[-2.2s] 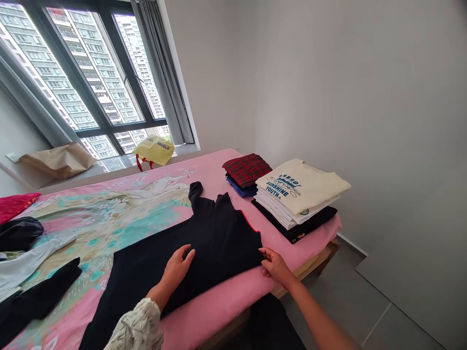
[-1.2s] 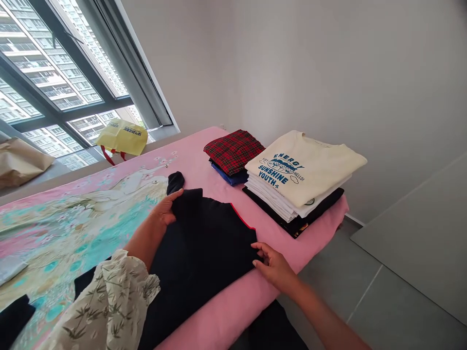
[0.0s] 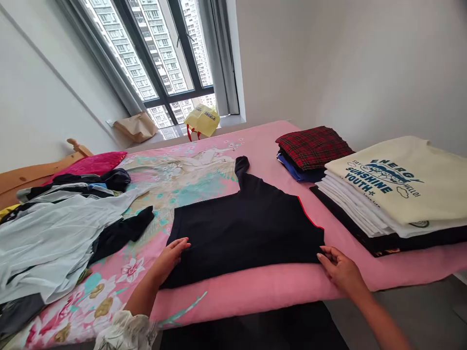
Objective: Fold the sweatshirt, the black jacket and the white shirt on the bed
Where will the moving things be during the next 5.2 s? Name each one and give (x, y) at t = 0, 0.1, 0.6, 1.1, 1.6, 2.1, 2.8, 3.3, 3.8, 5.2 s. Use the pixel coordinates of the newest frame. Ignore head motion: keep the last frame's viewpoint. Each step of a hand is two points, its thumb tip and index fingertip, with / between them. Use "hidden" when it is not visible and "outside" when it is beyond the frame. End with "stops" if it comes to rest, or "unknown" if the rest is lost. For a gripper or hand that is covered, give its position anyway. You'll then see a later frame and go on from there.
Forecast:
black sweatshirt with red collar trim: (239, 228) (242, 231) (237, 234) (235, 242) (233, 235) (233, 235) (238, 228) (238, 229) (234, 229) (231, 230)
left hand: (187, 241)/(189, 240) (192, 251)/(189, 248) (185, 241)/(184, 238) (203, 243)/(205, 237) (169, 268)/(172, 261) (167, 257)/(168, 256) (166, 250)/(168, 249) (170, 252)/(171, 250) (176, 259)/(174, 247) (184, 278)/(201, 260)
right hand: (320, 254)/(319, 249) (320, 255)/(319, 250) (317, 256)/(321, 245) (250, 227)/(251, 217) (270, 235)/(270, 233) (272, 188)/(274, 189) unknown

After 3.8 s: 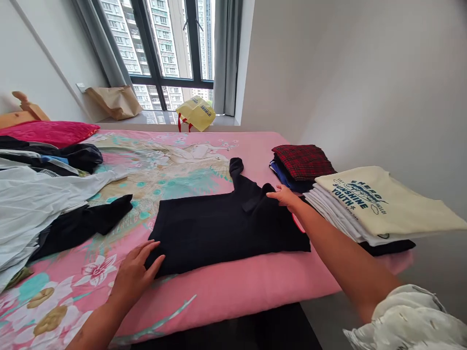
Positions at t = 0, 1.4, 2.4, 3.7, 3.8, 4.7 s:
black sweatshirt with red collar trim: (228, 228) (225, 230) (234, 233) (234, 233) (234, 233) (240, 241)
left hand: (163, 257)/(159, 243) (170, 279)/(191, 260) (146, 267)/(150, 247) (237, 225)/(236, 216) (248, 219)/(252, 205) (219, 202)/(218, 194)
right hand: (266, 193)/(272, 186) (304, 246)/(307, 249) (270, 267)/(266, 250) (273, 270)/(267, 247) stops

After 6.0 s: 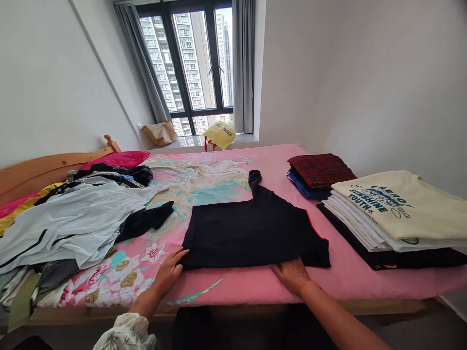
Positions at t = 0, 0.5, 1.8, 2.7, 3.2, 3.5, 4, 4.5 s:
left hand: (181, 265)/(190, 250) (193, 245)/(191, 247) (202, 219)/(207, 213) (197, 262)/(198, 248) (197, 262)/(198, 247) (197, 269)/(196, 254) (212, 255)/(218, 245) (221, 253)/(213, 239)
right hand: (272, 263)/(271, 253) (272, 262)/(270, 251) (272, 262)/(275, 251) (288, 265)/(289, 253) (292, 260)/(294, 250) (293, 263)/(296, 253) (263, 256)/(260, 244) (256, 250)/(258, 234)

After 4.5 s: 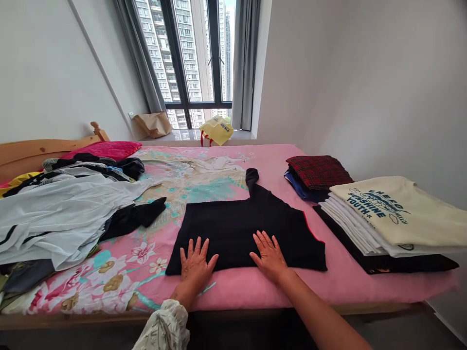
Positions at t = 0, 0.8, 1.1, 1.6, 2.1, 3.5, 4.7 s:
black sweatshirt with red collar trim: (245, 231) (245, 231) (245, 231) (245, 231) (239, 227) stops
left hand: (215, 255)/(207, 240) (223, 230)/(219, 220) (216, 214)/(207, 210) (204, 207)/(204, 202) (205, 205)/(205, 200) (229, 209)/(231, 209) (226, 208)/(228, 206)
right hand: (252, 252)/(255, 235) (251, 252)/(252, 236) (251, 251)/(252, 234) (257, 209)/(255, 212) (246, 177)/(247, 178) (238, 200)/(238, 197) (238, 205)/(237, 203)

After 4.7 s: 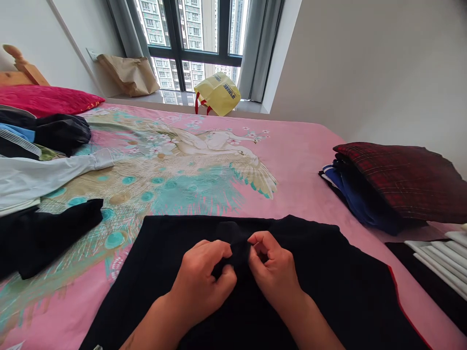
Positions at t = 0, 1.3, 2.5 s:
left hand: (220, 261)/(228, 258) (222, 243)/(225, 227) (172, 224)/(179, 211)
right hand: (251, 251)/(249, 246) (258, 242)/(255, 244) (299, 224)/(291, 215)

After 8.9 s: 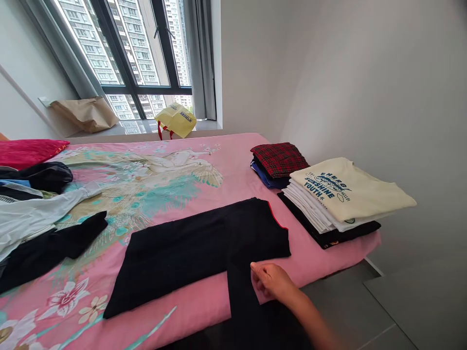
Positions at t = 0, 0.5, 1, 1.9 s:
right hand: (252, 257)/(256, 273) (259, 259)/(258, 267) (265, 252)/(263, 255) (252, 216)/(258, 218)

